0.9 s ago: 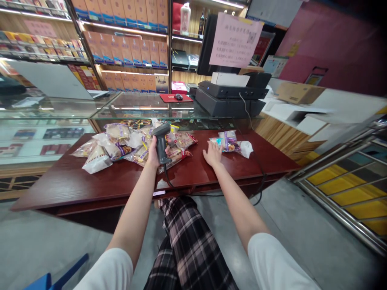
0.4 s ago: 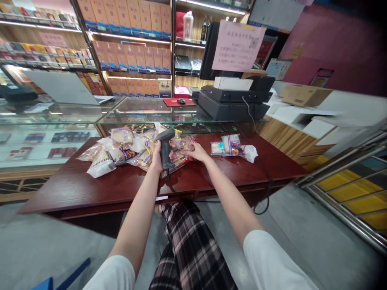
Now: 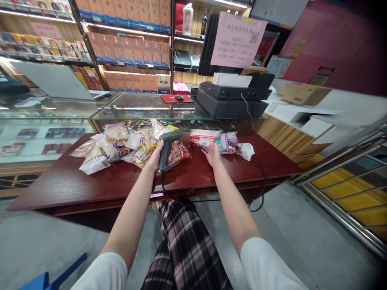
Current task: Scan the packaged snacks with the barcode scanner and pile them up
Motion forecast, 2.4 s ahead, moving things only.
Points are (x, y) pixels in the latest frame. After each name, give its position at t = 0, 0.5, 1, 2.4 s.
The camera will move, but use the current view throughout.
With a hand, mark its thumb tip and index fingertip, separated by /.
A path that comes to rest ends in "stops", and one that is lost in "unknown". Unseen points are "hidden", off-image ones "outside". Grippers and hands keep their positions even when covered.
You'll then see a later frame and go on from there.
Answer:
left hand: (162, 138)/(176, 148) (171, 143)/(182, 156) (171, 143)/(181, 153) (156, 137)/(169, 143)
right hand: (210, 143)/(207, 142) (205, 146)/(204, 142) (204, 145)/(202, 140) (186, 157)/(187, 149)

